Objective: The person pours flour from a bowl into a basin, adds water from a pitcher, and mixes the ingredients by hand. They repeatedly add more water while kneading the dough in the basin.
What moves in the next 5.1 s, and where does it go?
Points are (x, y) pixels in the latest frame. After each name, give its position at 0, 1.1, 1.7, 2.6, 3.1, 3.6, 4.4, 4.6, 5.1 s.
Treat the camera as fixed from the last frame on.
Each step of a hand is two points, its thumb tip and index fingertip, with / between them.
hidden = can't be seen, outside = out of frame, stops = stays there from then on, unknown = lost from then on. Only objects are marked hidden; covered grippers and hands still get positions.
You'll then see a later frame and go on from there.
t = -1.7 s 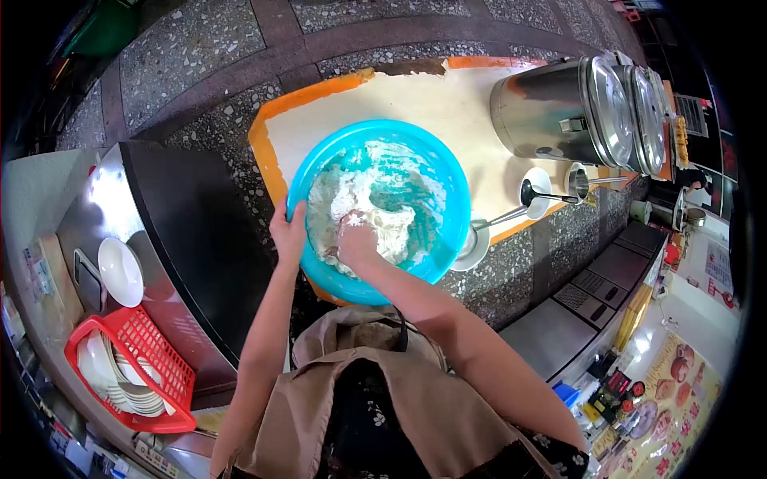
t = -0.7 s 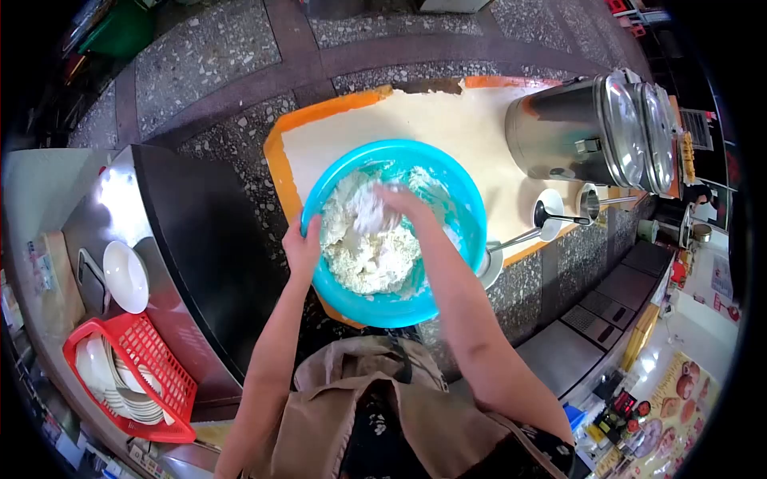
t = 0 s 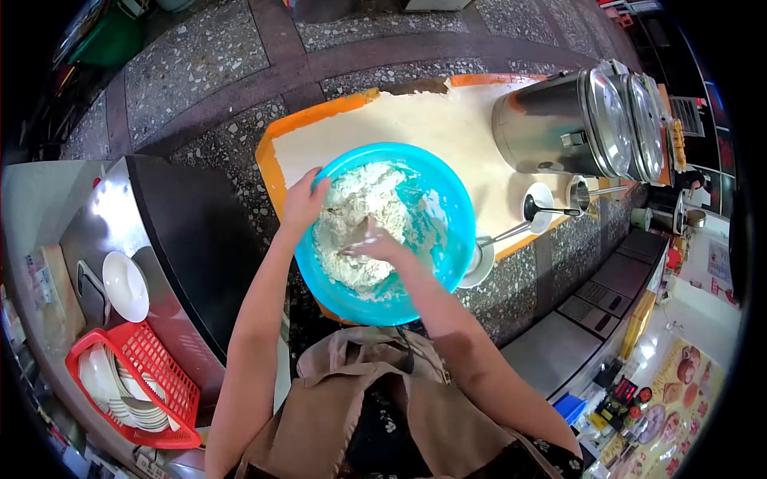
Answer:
turquoise plastic basin: (385, 234) (381, 226) (381, 209) (380, 221) (382, 249) stops
white dough: (362, 224) (354, 214) (355, 214) (355, 215) (359, 231) (362, 236) (361, 240) (361, 238) (354, 240)
left hand: (331, 182)/(325, 171) (320, 170)/(315, 163) (293, 191)/(292, 187) (294, 207)/(290, 197) (322, 193)/(318, 186) (300, 232)/(296, 221) (304, 214)/(302, 210) (321, 188)/(318, 180) (297, 234)/(294, 223)
right hand: (349, 240)/(359, 223) (351, 223)/(356, 216) (351, 176)/(360, 166) (365, 154)/(366, 151) (362, 242)/(369, 240) (375, 191)/(386, 173) (344, 260)/(346, 242) (343, 254)/(350, 248) (340, 193)/(338, 182)

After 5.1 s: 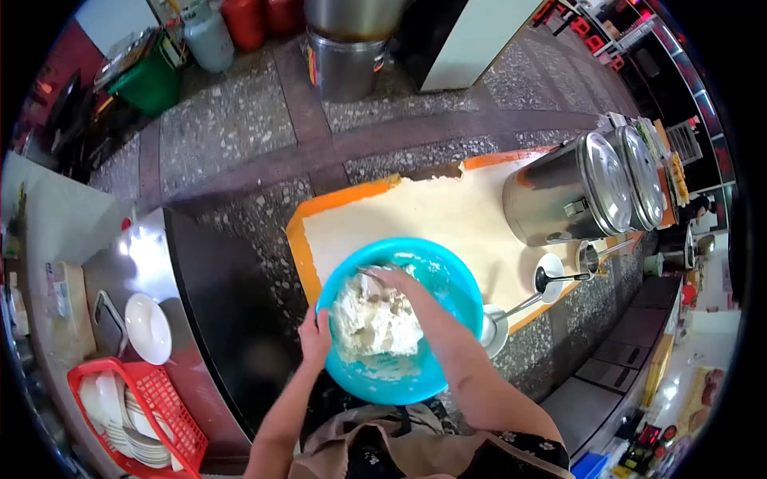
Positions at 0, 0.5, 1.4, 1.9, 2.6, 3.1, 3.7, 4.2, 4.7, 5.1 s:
left hand: (324, 308)/(322, 298) (331, 298)/(325, 294) (328, 296)/(323, 287) (351, 265)/(348, 257) (333, 283)/(329, 274) (326, 283)/(324, 273) (330, 280)/(328, 274) (334, 273)/(332, 264) (323, 290)/(318, 281) (350, 253)/(347, 244)
right hand: (363, 273)/(362, 263) (372, 344)/(379, 340) (378, 330)/(379, 298) (379, 339)/(387, 326) (380, 346)/(382, 335) (387, 320)/(396, 304) (388, 347)/(386, 321) (384, 323)/(388, 314) (362, 313)/(369, 291) (380, 322)/(389, 312)

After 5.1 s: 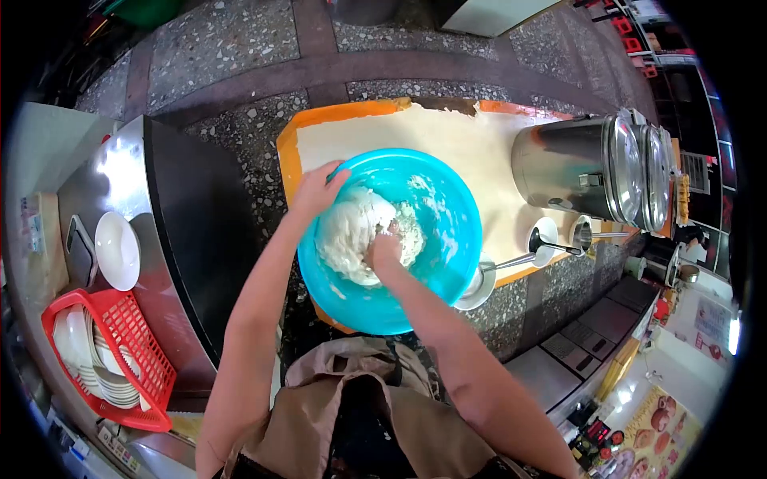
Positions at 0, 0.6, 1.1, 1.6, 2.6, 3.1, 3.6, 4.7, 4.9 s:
white dough: (364, 236) (365, 237) (373, 244) (372, 239) (364, 236) (370, 256) (374, 243) (378, 245) (371, 245)
left hand: (347, 169)/(345, 160) (312, 201)/(309, 188) (384, 170)/(382, 158) (314, 231)/(308, 219) (306, 230)/(301, 217) (362, 187)/(357, 175) (318, 218)/(314, 210) (313, 227)/(309, 215) (312, 221)/(306, 208)
right hand: (367, 250)/(376, 241) (349, 204)/(358, 189) (372, 265)/(388, 239) (358, 190)/(362, 186) (359, 177)/(360, 175) (383, 288)/(388, 263) (395, 225)/(400, 220) (408, 216)/(413, 210) (359, 191)/(362, 188)

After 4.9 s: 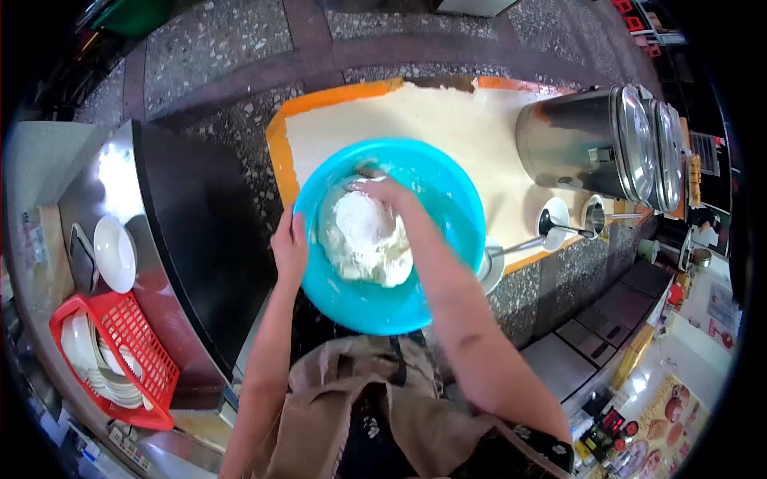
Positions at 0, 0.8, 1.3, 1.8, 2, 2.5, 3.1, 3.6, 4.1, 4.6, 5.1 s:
turquoise plastic basin: (389, 235) (393, 243) (397, 254) (398, 252) (397, 252) (396, 255) (396, 247) (395, 245) (391, 238) (390, 232) (390, 223)
white dough: (368, 234) (369, 235) (372, 256) (373, 239) (377, 242) (374, 251) (374, 234) (374, 244) (375, 232) (370, 244) (363, 222)
left hand: (299, 211)/(294, 198) (322, 183)/(322, 171) (324, 200)/(320, 187) (353, 173)/(353, 160) (307, 236)/(304, 223) (329, 196)/(327, 186) (311, 219)/(304, 203) (331, 190)/(325, 178) (306, 220)/(302, 208) (309, 192)/(302, 185) (297, 196)/(299, 190)
right hand: (351, 176)/(355, 174) (389, 242)/(392, 232) (377, 278)/(378, 245) (370, 257)/(378, 248) (408, 187)/(415, 184) (379, 274)/(388, 245) (397, 175)/(400, 172) (375, 272)/(382, 245) (396, 177)/(401, 174) (373, 283)/(372, 256) (374, 219)/(381, 208)

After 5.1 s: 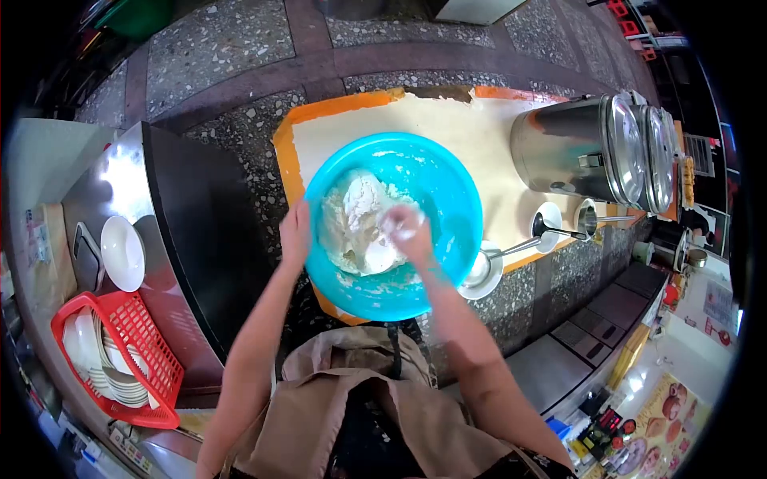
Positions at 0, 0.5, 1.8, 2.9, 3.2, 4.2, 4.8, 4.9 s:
turquoise plastic basin: (393, 226) (392, 233) (395, 223) (400, 210) (407, 202) (410, 221) stops
white dough: (368, 225) (373, 245) (379, 237) (381, 228) (383, 213) (386, 234) (390, 228) (391, 225)
left hand: (306, 200)/(307, 194) (320, 190)/(315, 183) (314, 194)/(309, 185) (322, 201)/(315, 191) (344, 151)/(336, 141) (343, 174)/(335, 159) (342, 170)/(340, 160) (343, 171)/(342, 159)
right hand: (378, 222)/(385, 212) (378, 283)/(381, 244) (395, 245)/(390, 225) (398, 246)/(401, 241) (385, 230)/(392, 222) (374, 230)/(373, 213) (352, 170)/(357, 174) (343, 182)/(351, 181)

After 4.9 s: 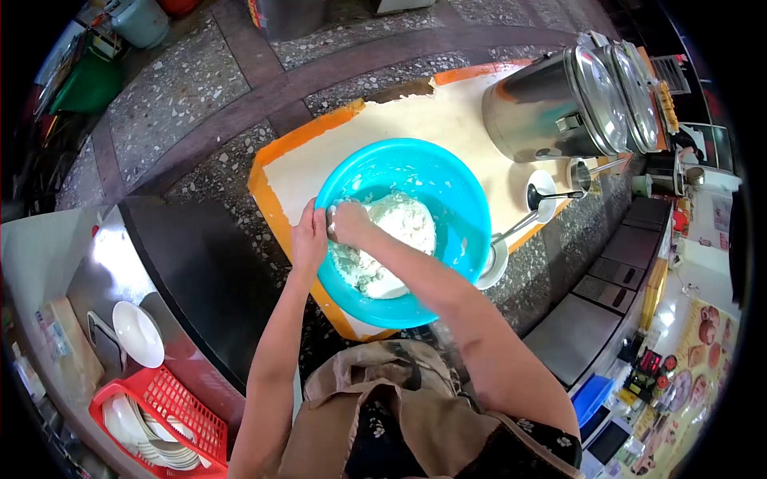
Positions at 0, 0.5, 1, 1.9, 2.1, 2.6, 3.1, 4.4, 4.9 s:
turquoise plastic basin: (401, 232) (400, 234) (402, 237) (399, 234) (399, 240) (404, 252) (400, 250) (394, 257) (400, 258)
white dough: (386, 244) (386, 244) (385, 247) (384, 249) (375, 243) (385, 263) (381, 252) (373, 256) (375, 259)
left hand: (322, 206)/(318, 193) (327, 217)/(315, 198) (329, 217)/(321, 198) (321, 278)/(318, 271) (313, 242)/(309, 234) (331, 214)/(322, 213) (313, 252)/(308, 241) (314, 243)/(307, 232) (357, 189)/(352, 180)
right hand: (327, 214)/(335, 210) (452, 231)/(455, 233) (405, 286)/(403, 278) (381, 219)/(386, 221) (360, 176)/(366, 170) (373, 284)/(380, 234) (384, 226)/(385, 213) (346, 214)/(343, 211) (376, 277)/(380, 245)

